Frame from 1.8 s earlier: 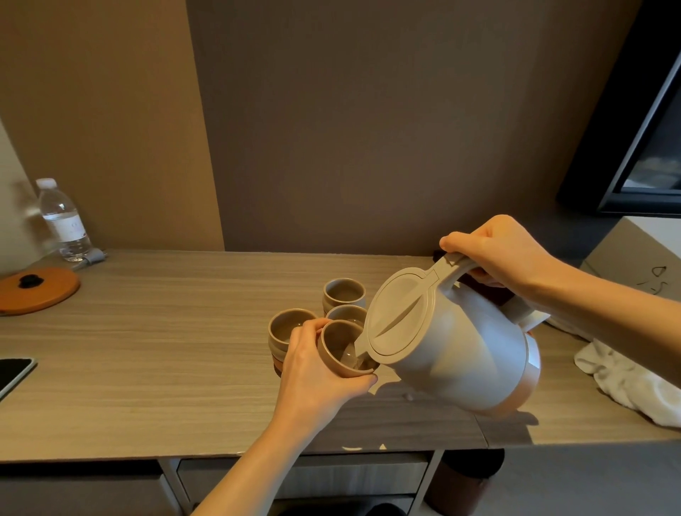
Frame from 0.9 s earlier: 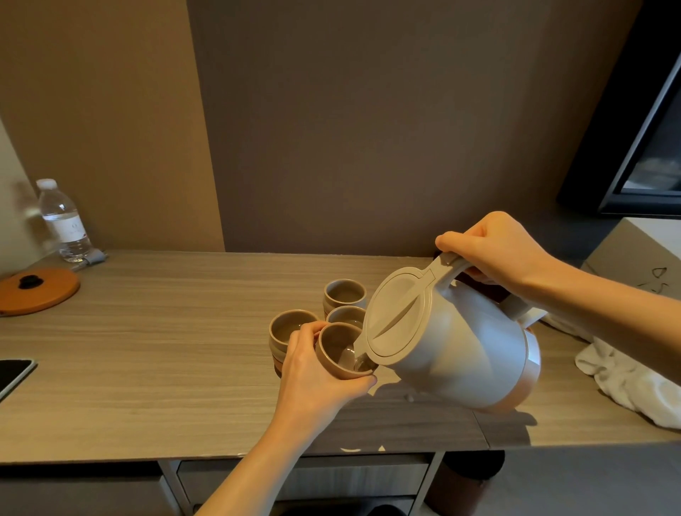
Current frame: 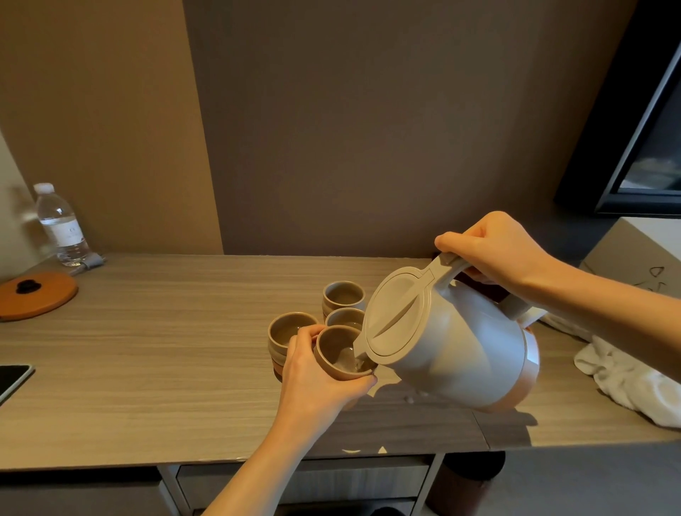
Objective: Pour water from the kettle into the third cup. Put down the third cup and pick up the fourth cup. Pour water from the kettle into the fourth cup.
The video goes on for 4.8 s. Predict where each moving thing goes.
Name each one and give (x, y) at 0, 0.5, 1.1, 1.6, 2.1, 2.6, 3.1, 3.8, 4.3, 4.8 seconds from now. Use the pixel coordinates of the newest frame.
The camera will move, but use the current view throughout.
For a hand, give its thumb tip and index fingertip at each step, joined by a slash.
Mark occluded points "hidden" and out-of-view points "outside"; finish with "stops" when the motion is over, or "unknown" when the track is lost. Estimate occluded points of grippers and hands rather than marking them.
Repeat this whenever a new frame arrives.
beige kettle with orange base: (452, 340) (451, 341) (444, 323) (445, 316) (440, 317) (441, 321) (454, 321) (451, 317) (448, 314) (449, 333)
ceramic cup with orange base: (345, 354) (346, 351) (336, 308) (286, 271) (296, 297) stops
ceramic cup with orange base: (343, 299) (343, 299) (343, 299) (343, 299) (343, 299) (343, 299) (350, 296) (348, 261) (337, 287) (353, 326)
left hand: (380, 380)/(330, 328) (380, 372)/(330, 323) (366, 318)/(322, 279) (305, 264)/(264, 250) (310, 302)/(279, 294) (324, 302)/(290, 275) (369, 305)/(342, 300) (366, 263)/(335, 234) (365, 302)/(320, 238) (381, 358)/(347, 293)
right hand: (436, 233)/(447, 264) (457, 234)/(460, 266) (495, 230)/(499, 256) (491, 234)/(494, 261) (481, 242)/(479, 267) (481, 247)/(477, 271) (492, 248)/(491, 271) (497, 244)/(492, 264) (507, 229)/(503, 253) (478, 227)/(479, 253)

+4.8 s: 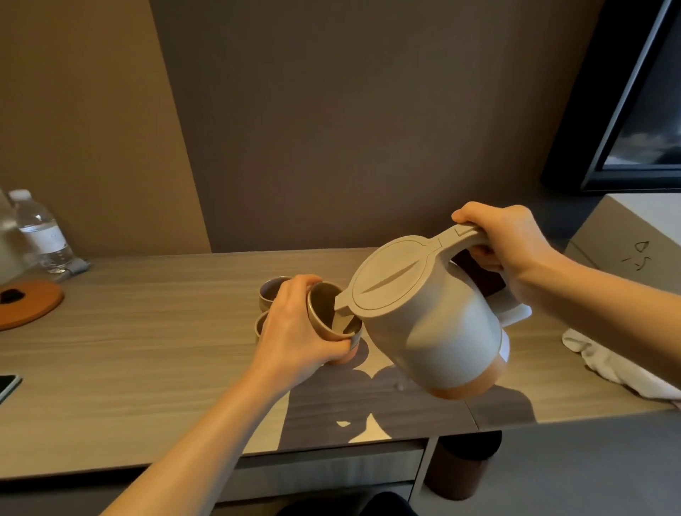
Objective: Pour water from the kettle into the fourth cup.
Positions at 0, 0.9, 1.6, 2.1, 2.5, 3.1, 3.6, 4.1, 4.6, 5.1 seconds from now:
beige kettle with orange base: (430, 318) (441, 321) (443, 326) (442, 330) (440, 331) (443, 329) (442, 326) (441, 328) stops
ceramic cup with orange base: (334, 317) (342, 324) (341, 339) (340, 347) (340, 350) (342, 352) (342, 351) (342, 355) (336, 356) (338, 360)
left hand: (363, 347)/(328, 284) (375, 359)/(340, 295) (376, 372)/(337, 311) (375, 375)/(331, 321) (376, 379)/(330, 323) (379, 380)/(333, 325) (380, 379)/(332, 324) (378, 379)/(331, 327) stops
right hand: (453, 210)/(456, 237) (435, 212)/(444, 246) (422, 217)/(438, 251) (417, 222)/(431, 253) (413, 224)/(427, 257) (411, 223)/(429, 258) (411, 225)/(432, 258) (406, 233)/(437, 262) (398, 233)/(434, 263) (397, 236)/(435, 263)

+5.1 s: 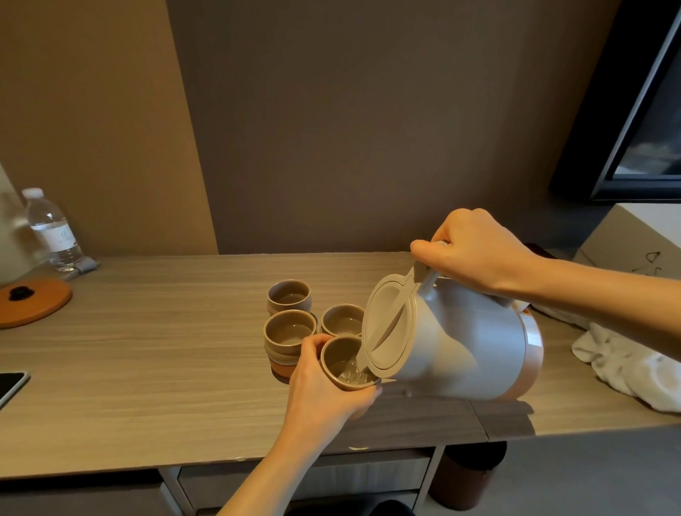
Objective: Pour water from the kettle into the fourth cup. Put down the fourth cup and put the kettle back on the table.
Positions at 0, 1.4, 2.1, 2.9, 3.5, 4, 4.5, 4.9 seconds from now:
beige kettle with orange base: (451, 338) (455, 338) (457, 337) (464, 320) (454, 318) (447, 321) (453, 325) (455, 317)
ceramic cup with orange base: (349, 365) (353, 369) (351, 355) (360, 291) (346, 264) (353, 289) stops
left hand: (390, 390)/(339, 333) (392, 393)/(343, 339) (385, 377)/(334, 324) (374, 297)/(337, 262) (359, 266)/(326, 244) (361, 301)/(334, 266) (358, 282)/(338, 261) (400, 277)/(385, 281)
right hand: (412, 241)/(451, 270) (414, 244)/(456, 270) (454, 229)/(475, 269) (518, 229)/(513, 256) (503, 243)/(496, 264) (490, 250)/(486, 272) (501, 253)/(493, 274) (513, 247)/(506, 265)

